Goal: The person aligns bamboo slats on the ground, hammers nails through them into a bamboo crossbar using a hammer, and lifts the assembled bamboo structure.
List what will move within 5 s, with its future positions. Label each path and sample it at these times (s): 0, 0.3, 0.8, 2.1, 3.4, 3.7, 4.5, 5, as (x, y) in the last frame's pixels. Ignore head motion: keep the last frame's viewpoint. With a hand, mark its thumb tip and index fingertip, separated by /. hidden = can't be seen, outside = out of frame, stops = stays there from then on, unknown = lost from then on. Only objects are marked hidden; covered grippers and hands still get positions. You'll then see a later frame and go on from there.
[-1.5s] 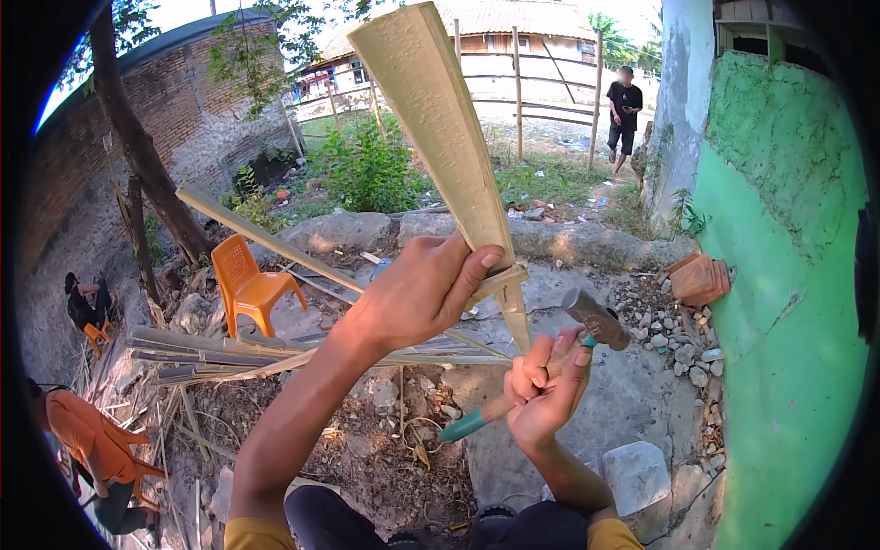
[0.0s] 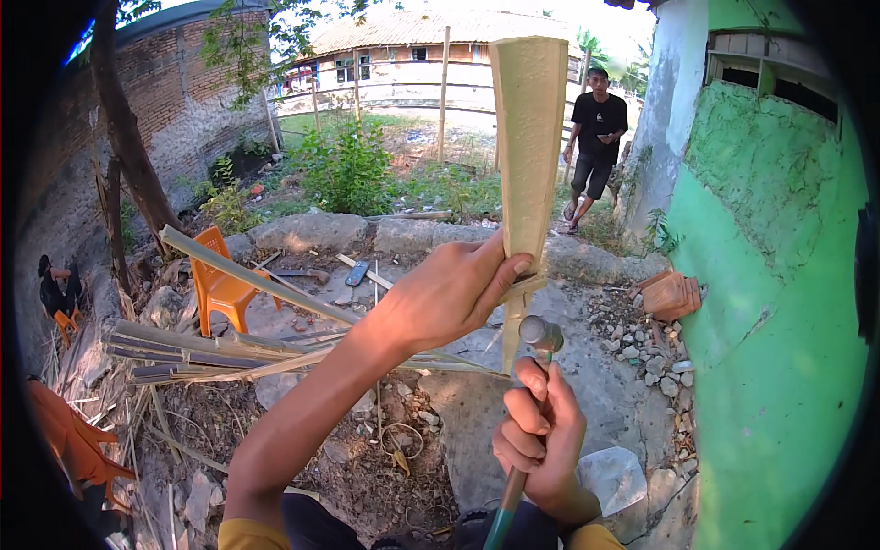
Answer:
hammer with teal grip: (525, 426) (513, 420) (504, 419) (510, 425) (561, 379) (546, 406) (571, 369) (571, 406)
bamboo slat fence panel: (357, 323) (345, 321) (340, 325) (340, 330) (336, 376) (332, 391) (331, 383) (338, 399)
left hand: (522, 258)/(510, 258) (526, 260)/(515, 255) (534, 264)/(531, 233) (535, 265)/(529, 235) (510, 367)/(527, 305) (518, 401)/(540, 348) (525, 369)/(535, 319) (545, 405)/(550, 359)
right hand: (566, 354)/(551, 374) (551, 345)/(536, 361) (556, 346)/(535, 358) (563, 350)/(538, 363) (542, 340)/(565, 329) (550, 360)/(568, 350) (555, 340)/(582, 322) (571, 378)/(596, 348)

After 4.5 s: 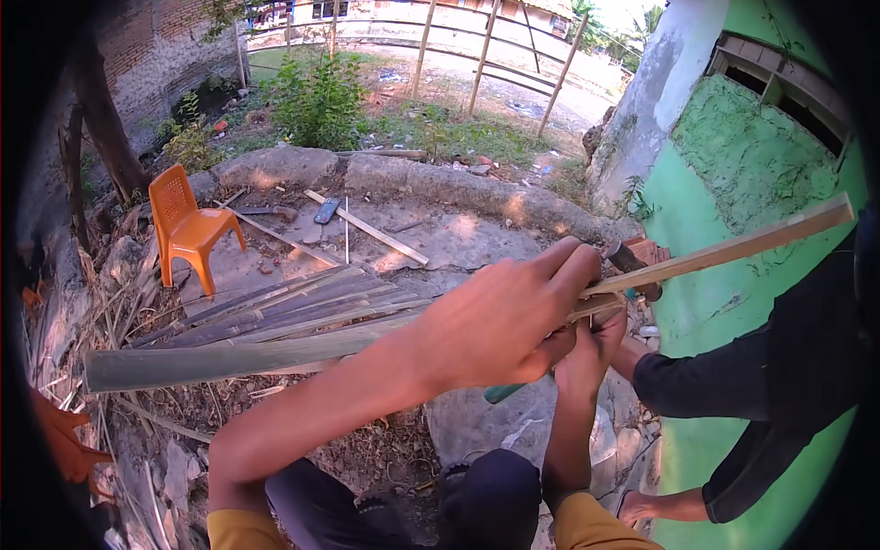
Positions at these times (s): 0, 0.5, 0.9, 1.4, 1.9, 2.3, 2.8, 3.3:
hammer with teal grip: (584, 330) (579, 366) (587, 447) (604, 482) (575, 479) (544, 477) (549, 482) (545, 489)
bamboo slat fence panel: (330, 344) (333, 361) (342, 395) (350, 403) (365, 415) (356, 417) (331, 429) (345, 423)
left hand: (565, 331)/(581, 279) (579, 368)/(587, 321) (573, 441)/(605, 399) (567, 493)/(602, 464) (544, 521)/(578, 505) outside/(482, 547) (194, 483)/(220, 474) (268, 489)/(257, 471)
right hand: (571, 299)/(596, 283) (581, 338)/(606, 311) (592, 409)/(615, 385) (617, 439)/(613, 435) (557, 423)/(551, 427) (532, 439)/(546, 432) (536, 448)/(550, 437) (528, 460)/(541, 449)

